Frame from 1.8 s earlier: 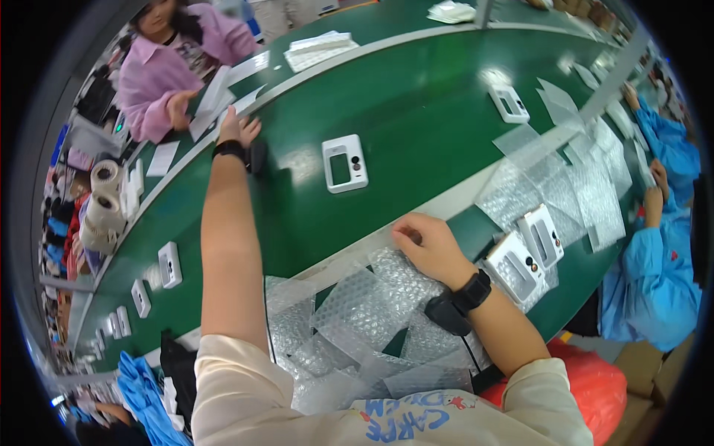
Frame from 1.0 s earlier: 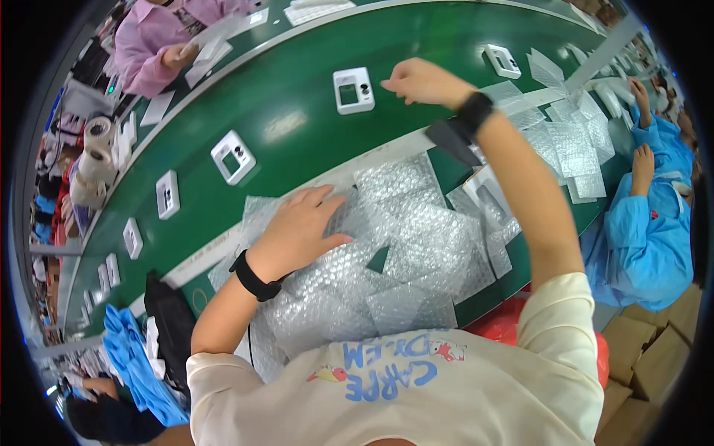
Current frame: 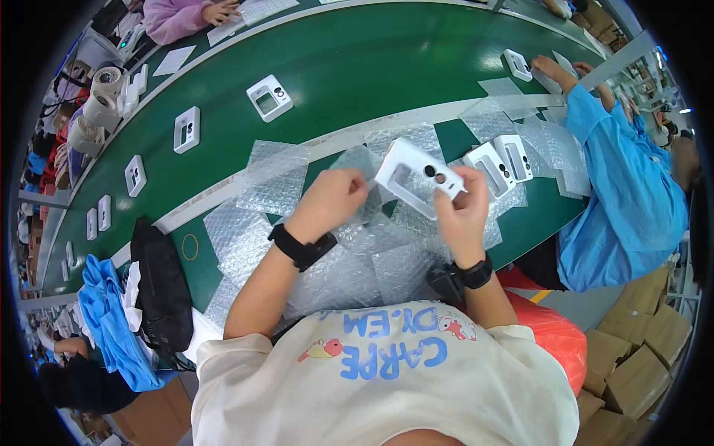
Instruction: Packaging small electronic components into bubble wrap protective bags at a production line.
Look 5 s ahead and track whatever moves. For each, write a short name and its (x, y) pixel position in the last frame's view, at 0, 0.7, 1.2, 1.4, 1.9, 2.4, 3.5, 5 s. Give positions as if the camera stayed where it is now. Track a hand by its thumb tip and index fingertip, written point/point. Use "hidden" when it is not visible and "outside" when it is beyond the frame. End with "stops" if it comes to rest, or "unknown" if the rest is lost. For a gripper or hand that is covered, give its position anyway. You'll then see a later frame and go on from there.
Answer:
white plastic housing: (418, 178) (330, 109) (414, 62) (412, 48) stops
white plastic housing: (269, 97) (269, 97) (269, 97) (279, 83) (330, 88) (322, 104) (293, 107) (440, 71)
white plastic housing: (135, 175) (135, 175) (135, 175) (135, 175) (135, 175) (135, 175) (135, 175) (316, 122)
bubble wrap bag: (359, 178) (331, 110) (412, 60) (412, 46) stops
bubble wrap bag: (273, 176) (273, 176) (273, 176) (273, 176) (273, 176) (301, 150) (293, 107) (440, 71)
left hand: (361, 193)/(357, 188) (389, 137)/(383, 129) (264, 112)/(256, 105) (306, 109)/(300, 101) (340, 151)/(340, 136) (310, 178)/(302, 172) (317, 133)/(313, 124) (237, 216)/(227, 207)
right hand: (441, 188)/(451, 169) (390, 132)/(405, 115) (426, 75)/(427, 81) (392, 77)/(396, 72) (351, 108)/(350, 96) (346, 112)/(348, 97) (334, 119)/(328, 116) (327, 139)/(326, 120)

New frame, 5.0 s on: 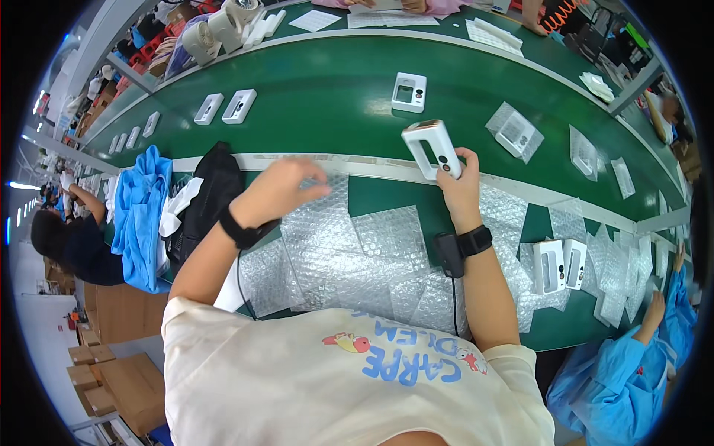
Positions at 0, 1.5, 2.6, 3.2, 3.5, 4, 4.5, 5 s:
white plastic housing: (432, 148) (370, 182) (403, 155) (410, 153) (486, 124) (523, 143) (563, 163) (563, 163)
white plastic housing: (239, 106) (239, 106) (239, 106) (239, 106) (239, 106) (239, 106) (239, 106) (327, 101)
bubble wrap bag: (316, 206) (338, 157) (358, 138) (397, 149) (486, 123) (523, 141) (563, 163) (563, 163)
bubble wrap bag: (268, 279) (268, 279) (268, 279) (268, 279) (268, 279) (260, 277) (289, 250) (289, 250)
left hand: (325, 193)/(320, 181) (334, 164)/(334, 157) (386, 155)/(373, 154) (424, 161)/(413, 157) (333, 211)/(332, 193) (279, 325)/(272, 288) (290, 221)/(288, 184) (332, 128)/(330, 121)
right hand: (433, 168)/(439, 151) (387, 190)/(387, 170) (423, 170)/(422, 161) (425, 158)/(416, 150) (494, 146)/(484, 136) (517, 156)/(510, 153) (517, 162)/(519, 156) (421, 167)/(417, 160)

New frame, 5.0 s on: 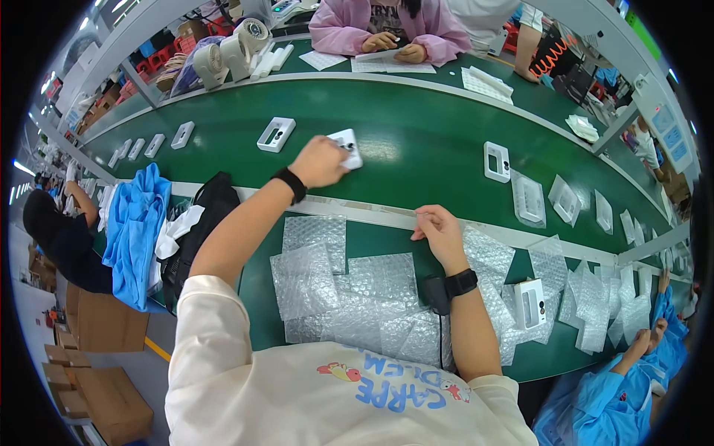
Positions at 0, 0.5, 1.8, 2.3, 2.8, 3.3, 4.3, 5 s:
white plastic housing: (344, 149) (419, 209) (408, 213) (421, 221) (417, 250) (450, 249) (484, 194) (517, 198)
bubble wrap bag: (303, 281) (303, 281) (312, 241) (327, 235) (366, 211) (430, 229) (482, 191) (517, 197)
left hand: (339, 172)/(338, 164) (380, 242)/(387, 233) (323, 263)/(324, 248) (312, 244)/(313, 237) (343, 203)/(340, 201) (386, 219)/(383, 212) (343, 240)/(342, 236) (327, 234)/(330, 218)
right hand: (421, 215)/(417, 209) (408, 224)/(414, 204) (412, 223)/(415, 207) (399, 229)/(407, 206) (382, 241)/(385, 216) (390, 227)/(388, 216) (472, 199)/(469, 198) (455, 197)/(453, 196)

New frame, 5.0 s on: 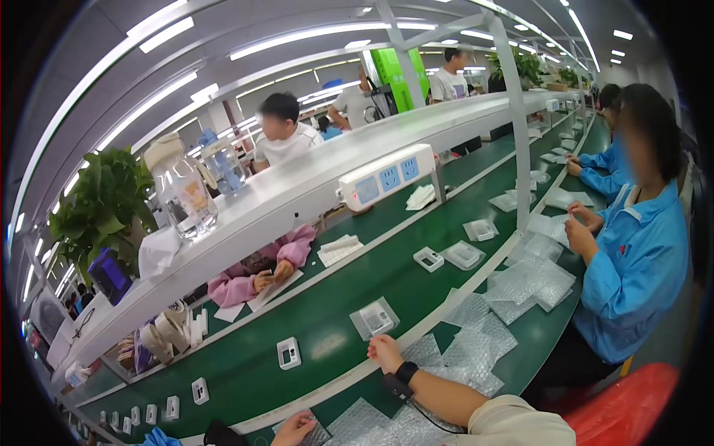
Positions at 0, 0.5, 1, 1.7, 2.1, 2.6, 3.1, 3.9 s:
left hand: (312, 424)/(308, 414) (287, 416)/(296, 412) (279, 413)/(291, 409) (280, 411)/(293, 404) (280, 410)/(293, 403) (280, 410)/(293, 404) (217, 426)/(199, 377) unknown
right hand: (371, 340)/(370, 341) (368, 342)/(367, 344) (373, 345)/(371, 345) (371, 345)/(369, 345) (370, 345)/(368, 346) (368, 347)/(367, 347) (357, 356)/(357, 355) (362, 362)/(362, 363)

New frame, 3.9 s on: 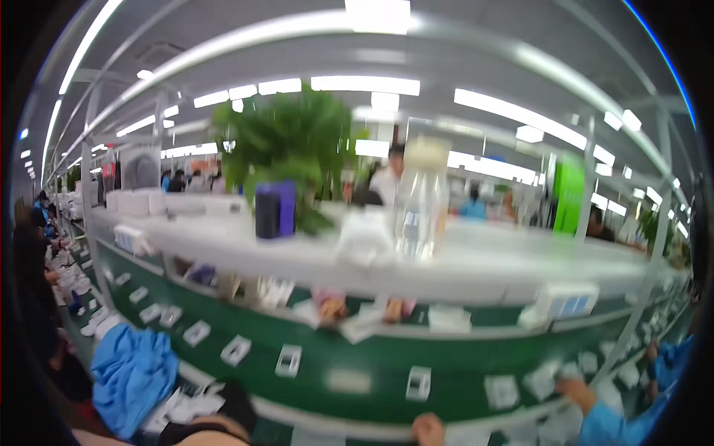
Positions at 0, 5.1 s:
right hand: (419, 420)/(418, 420) (401, 418)/(401, 417)

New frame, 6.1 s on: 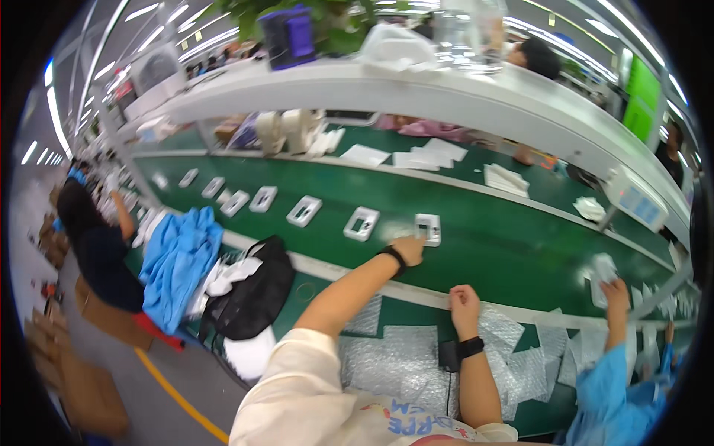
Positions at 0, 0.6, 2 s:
white plastic housing: (427, 230) (440, 259) (440, 287)
bubble wrap bag: (363, 314) (363, 314) (346, 305)
left hand: (417, 255)/(419, 239) (454, 289)/(453, 283) (339, 313)/(343, 305)
right hand: (449, 291)/(448, 291) (469, 283)/(456, 278) (443, 290)/(440, 277)

